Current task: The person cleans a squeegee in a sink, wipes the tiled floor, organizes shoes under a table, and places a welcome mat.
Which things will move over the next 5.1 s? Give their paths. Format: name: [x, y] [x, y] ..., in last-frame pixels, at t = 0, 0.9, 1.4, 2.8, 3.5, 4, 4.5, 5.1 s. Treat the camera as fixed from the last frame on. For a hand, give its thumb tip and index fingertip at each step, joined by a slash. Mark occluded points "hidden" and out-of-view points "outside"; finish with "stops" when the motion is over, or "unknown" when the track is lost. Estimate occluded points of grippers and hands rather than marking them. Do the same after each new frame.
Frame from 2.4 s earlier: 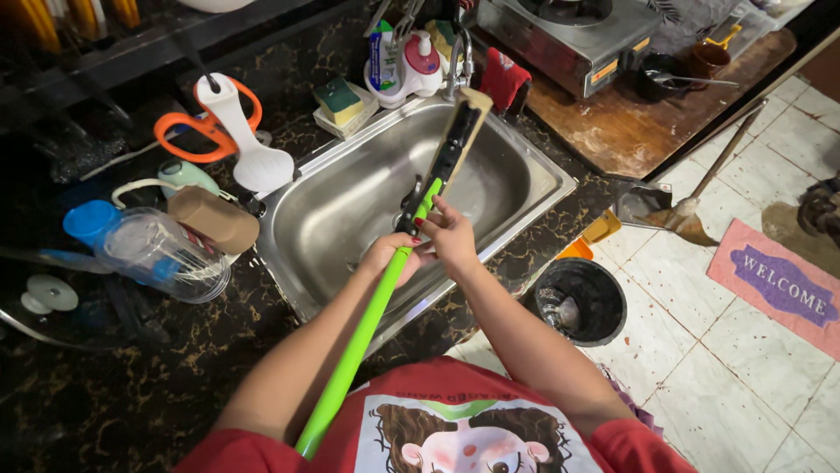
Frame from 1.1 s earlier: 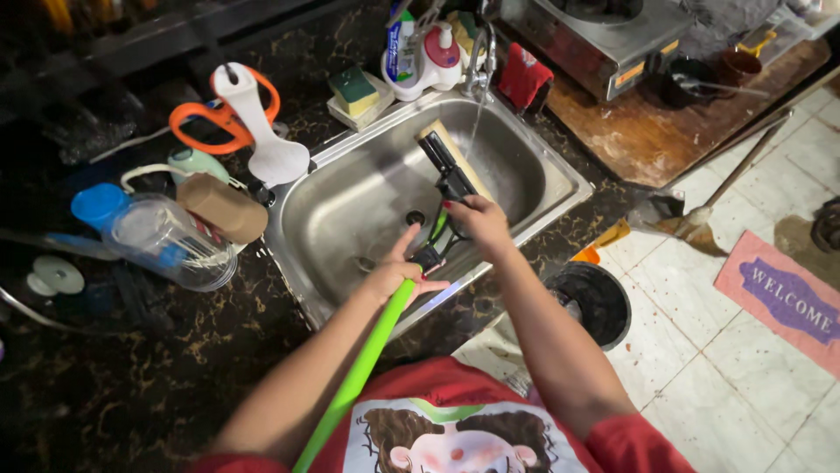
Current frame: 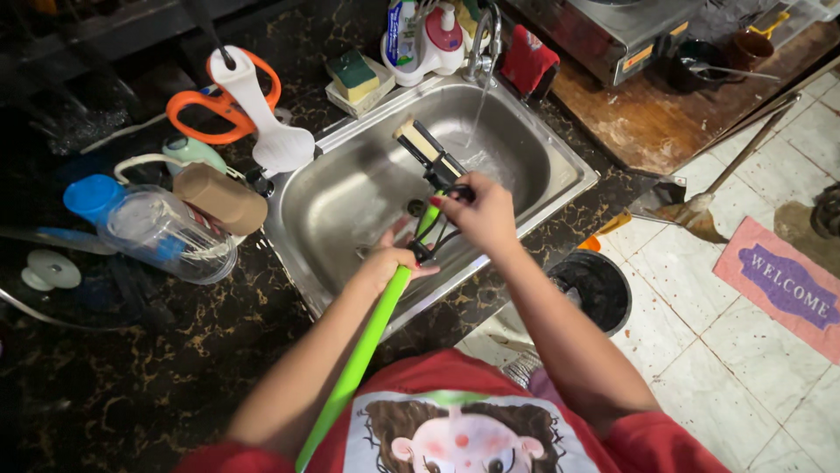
green-handled sponge squeegee mop: [412, 260] [405, 243] [406, 239] [399, 191] [425, 198] [431, 200] [427, 196] [416, 192]
left hand: [413, 266]/[410, 216] [405, 263]/[400, 225] [410, 191]/[411, 176] [404, 123]/[414, 122] [459, 147]/[468, 145] [476, 156]/[479, 155] [469, 157]/[471, 161] [453, 135]/[458, 147]
right hand: [437, 200]/[455, 197] [449, 184]/[464, 184] [419, 193]/[431, 174] [460, 100]/[468, 120] [453, 82]/[459, 110] [425, 54]/[427, 79] [437, 64]/[440, 67] [415, 43]/[419, 51]

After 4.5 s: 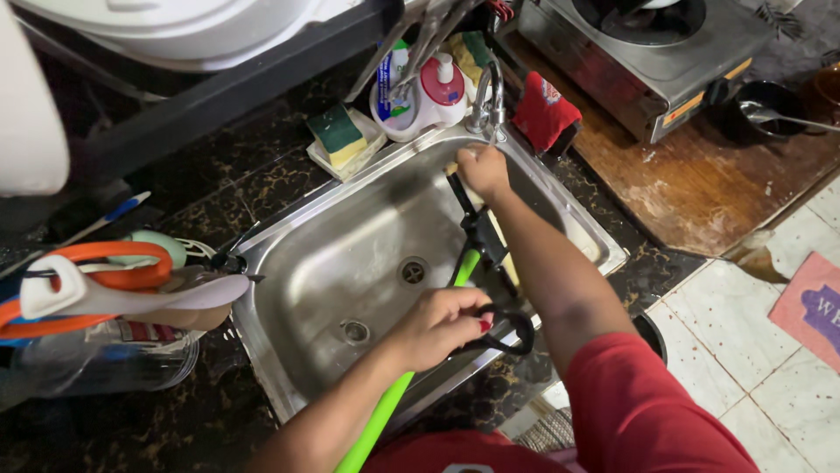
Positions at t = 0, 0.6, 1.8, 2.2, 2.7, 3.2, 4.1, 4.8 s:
green-handled sponge squeegee mop: [432, 331] [418, 328] [398, 318] [399, 324] [410, 336] [413, 337] [411, 332] [401, 340]
left hand: [484, 329]/[487, 331] [467, 296]/[472, 308] [415, 245]/[413, 279] [421, 253]/[426, 278] [445, 276]/[444, 280] [456, 284]/[450, 285] [452, 289]/[448, 286] [440, 286]/[440, 267]
right hand: [465, 153]/[468, 152] [440, 132]/[445, 138] [475, 180]/[487, 205] [496, 129]/[482, 143] [477, 134]/[475, 143] [455, 145]/[453, 149] [484, 119]/[476, 132] [463, 195]/[468, 204]

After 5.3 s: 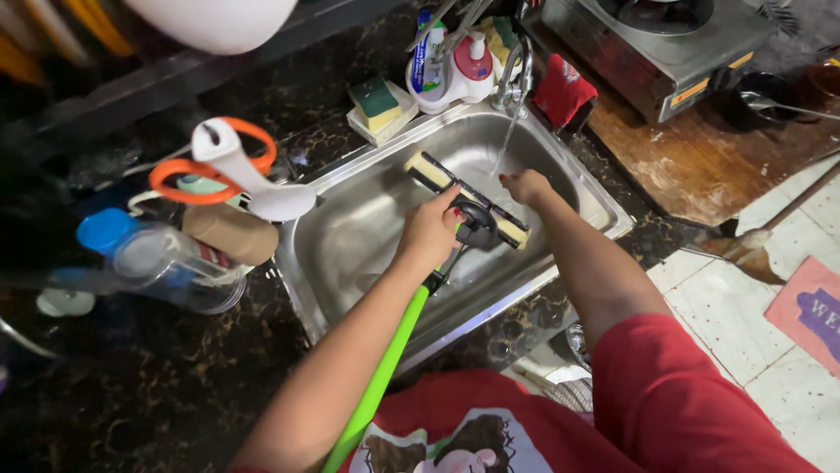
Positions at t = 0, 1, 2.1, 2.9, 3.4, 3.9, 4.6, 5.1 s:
green-handled sponge squeegee mop: [430, 281] [428, 272] [421, 273] [407, 283] [414, 281] [417, 277] [419, 262] [416, 267]
left hand: [454, 211]/[460, 187] [453, 210]/[455, 193] [431, 286]/[427, 286] [421, 298]/[416, 280] [429, 240]/[435, 200] [430, 225]/[434, 206] [431, 214]/[434, 202] [416, 212]/[423, 200]
right hand: [500, 179]/[508, 187] [479, 208]/[444, 225] [442, 215]/[454, 211] [411, 228]/[426, 207] [424, 197]/[435, 187] [551, 127]/[544, 133] [529, 86]/[522, 90] [550, 93]/[541, 92]

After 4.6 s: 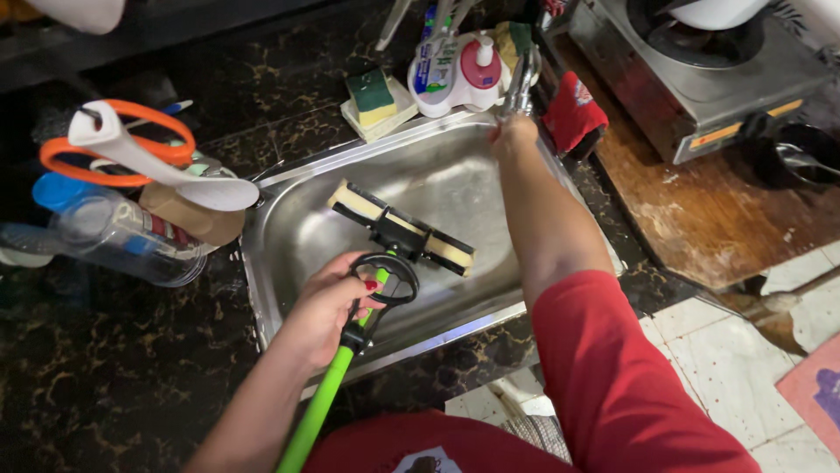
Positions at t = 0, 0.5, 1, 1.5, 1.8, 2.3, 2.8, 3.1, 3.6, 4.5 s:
green-handled sponge squeegee mop: [354, 336] [353, 338] [346, 327] [354, 294] [362, 295] [375, 302] [461, 337] [596, 449] outside outside
left hand: [370, 283]/[378, 263] [355, 277]/[368, 258] [349, 261]/[365, 244] [379, 225]/[392, 206] [404, 222]/[416, 209] [432, 242]/[423, 208] [531, 328]/[538, 264] outside outside outside
right hand: [513, 106]/[505, 110] [534, 116]/[525, 114] [486, 174]/[500, 176] [425, 267]/[395, 295] [428, 277]/[362, 267] [449, 291]/[376, 273] [497, 315]/[486, 305] [637, 447]/[637, 439] outside outside

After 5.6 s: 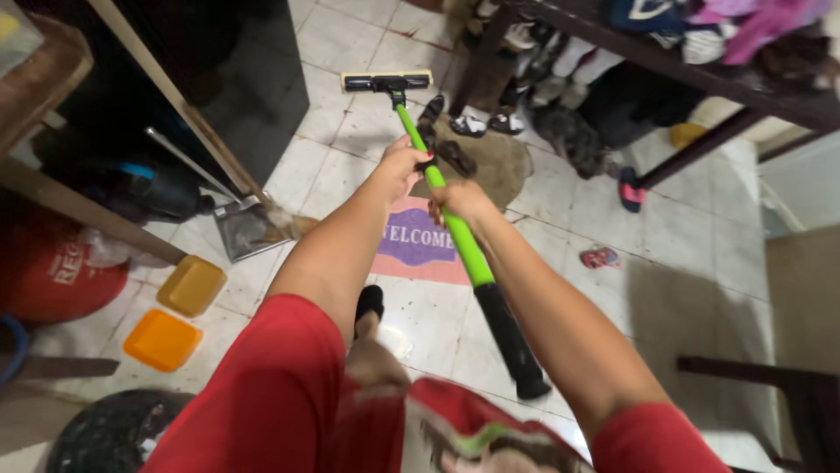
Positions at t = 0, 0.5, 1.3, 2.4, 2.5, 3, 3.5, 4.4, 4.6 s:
green-handled sponge squeegee mop: [432, 173] [411, 97] outside outside outside outside outside outside outside
left hand: [427, 156]/[423, 136] [402, 88]/[403, 86] [398, 16]/[396, 13] outside outside [415, 14]/[414, 10] [443, 39]/[444, 38] outside outside
right hand: [433, 196]/[434, 202] [413, 113]/[410, 117] [425, 2]/outside outside outside outside [477, 7]/outside outside outside

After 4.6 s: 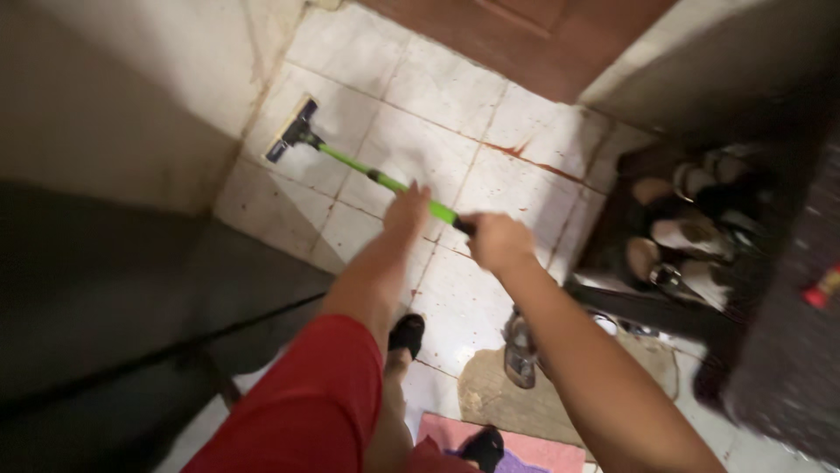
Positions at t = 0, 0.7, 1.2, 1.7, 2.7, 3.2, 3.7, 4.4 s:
green-handled sponge squeegee mop: [375, 175] [567, 366] [455, 236] [349, 85] [559, 351] [449, 178] [339, 33] [490, 210]
left hand: [425, 197]/[421, 190] [616, 410]/[615, 391] [488, 274]/[495, 269] [380, 166]/[381, 127] [615, 423]/[609, 408] [488, 227]/[494, 228] [374, 92]/[374, 67] [536, 285]/[544, 257]
right hand: [473, 242]/[460, 220] outside [545, 350]/[542, 325] [423, 156]/[421, 143] outside [524, 288]/[524, 264] [370, 98]/[378, 96] [546, 317]/[551, 295]

